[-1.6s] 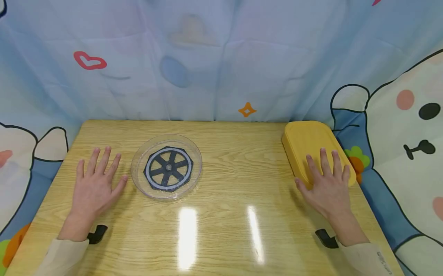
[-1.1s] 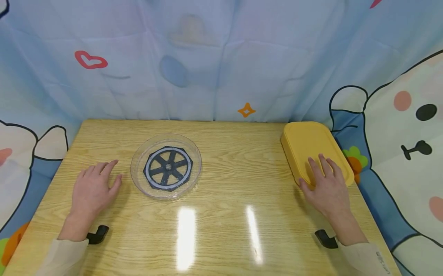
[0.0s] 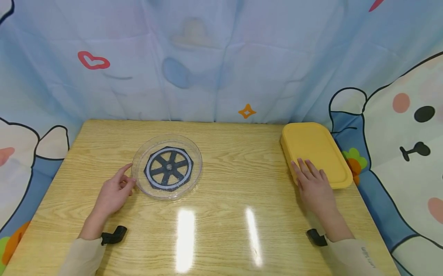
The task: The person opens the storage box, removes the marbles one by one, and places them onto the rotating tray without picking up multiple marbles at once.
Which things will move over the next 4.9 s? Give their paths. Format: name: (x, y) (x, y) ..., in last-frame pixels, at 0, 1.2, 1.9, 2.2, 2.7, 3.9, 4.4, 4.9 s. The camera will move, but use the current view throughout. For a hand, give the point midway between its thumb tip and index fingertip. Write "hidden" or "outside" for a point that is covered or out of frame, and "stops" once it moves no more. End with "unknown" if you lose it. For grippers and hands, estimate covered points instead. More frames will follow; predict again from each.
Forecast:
clear round rotating tray: (167, 167) (173, 163) stops
yellow storage box: (314, 159) (276, 170) (267, 172) stops
yellow box lid: (316, 154) (278, 166) (269, 169) (268, 169) (273, 164) (311, 163) (306, 169) (302, 171)
left hand: (150, 169) (164, 168) stops
right hand: (304, 171) (266, 187) (256, 189) (256, 188) (272, 177) (349, 168) (341, 178) (343, 179)

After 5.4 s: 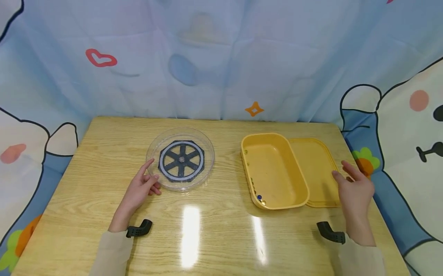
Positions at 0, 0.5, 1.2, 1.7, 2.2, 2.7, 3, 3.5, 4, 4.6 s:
yellow-green glass marble: (246, 152) (246, 152) (246, 152) (247, 152) (247, 152) (249, 150) (249, 145) (242, 141) (213, 149) (191, 153)
right hand: (347, 164) (297, 138) (258, 149) (257, 151) (257, 151) (260, 149) (260, 146) (253, 141) (226, 150) (205, 155)

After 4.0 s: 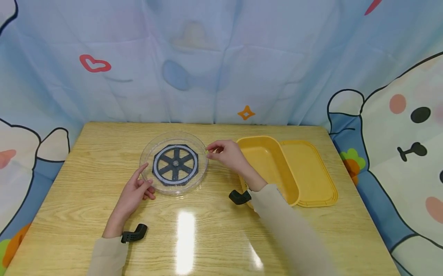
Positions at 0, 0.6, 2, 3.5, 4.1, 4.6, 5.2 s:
yellow-green glass marble: (207, 152) (185, 156) (175, 170) stops
green glass marble: (241, 167) (241, 167) (241, 167) (242, 166) (241, 160) (242, 147) (213, 148)
right hand: (219, 152) (199, 158) (247, 145) (251, 166) (253, 160) (253, 148) (227, 148)

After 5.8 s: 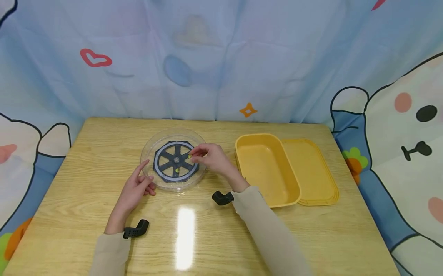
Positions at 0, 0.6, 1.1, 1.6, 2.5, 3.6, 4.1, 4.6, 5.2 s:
green glass marble: (190, 157) (179, 186) stops
greenish glass marble: (246, 179) (246, 179) (246, 179) (246, 179) (246, 178) (246, 174) (247, 156) (226, 151) (194, 162)
right hand: (203, 157) (206, 154) (234, 143) (253, 153) (258, 178) (258, 172) (259, 155) (238, 150) (207, 163)

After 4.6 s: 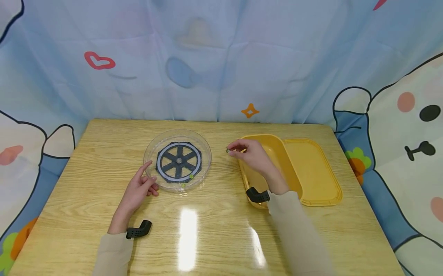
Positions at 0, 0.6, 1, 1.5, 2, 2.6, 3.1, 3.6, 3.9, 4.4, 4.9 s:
greenish glass marble: (228, 151) (196, 163) (191, 164) hidden hidden hidden hidden hidden hidden hidden hidden
greenish glass marble: (249, 183) (249, 183) (249, 183) (249, 183) (249, 183) (249, 183) (249, 183) (250, 183) (249, 183) (248, 177) (246, 160)
right hand: (240, 151) (209, 163) (204, 165) (218, 157) (252, 150) (257, 167) (260, 174) (261, 181) (260, 182) (260, 176) (256, 158)

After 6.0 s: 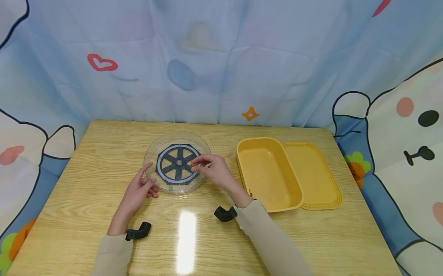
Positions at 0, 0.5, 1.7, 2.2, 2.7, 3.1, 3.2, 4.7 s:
amber-tinted glass marble: (250, 190) (250, 190) (250, 190) (250, 190) (250, 189) (250, 185) (249, 184) (200, 164)
right hand: (205, 166) (216, 159) (262, 178) (262, 188) (261, 188) (261, 184) (262, 182) (213, 165)

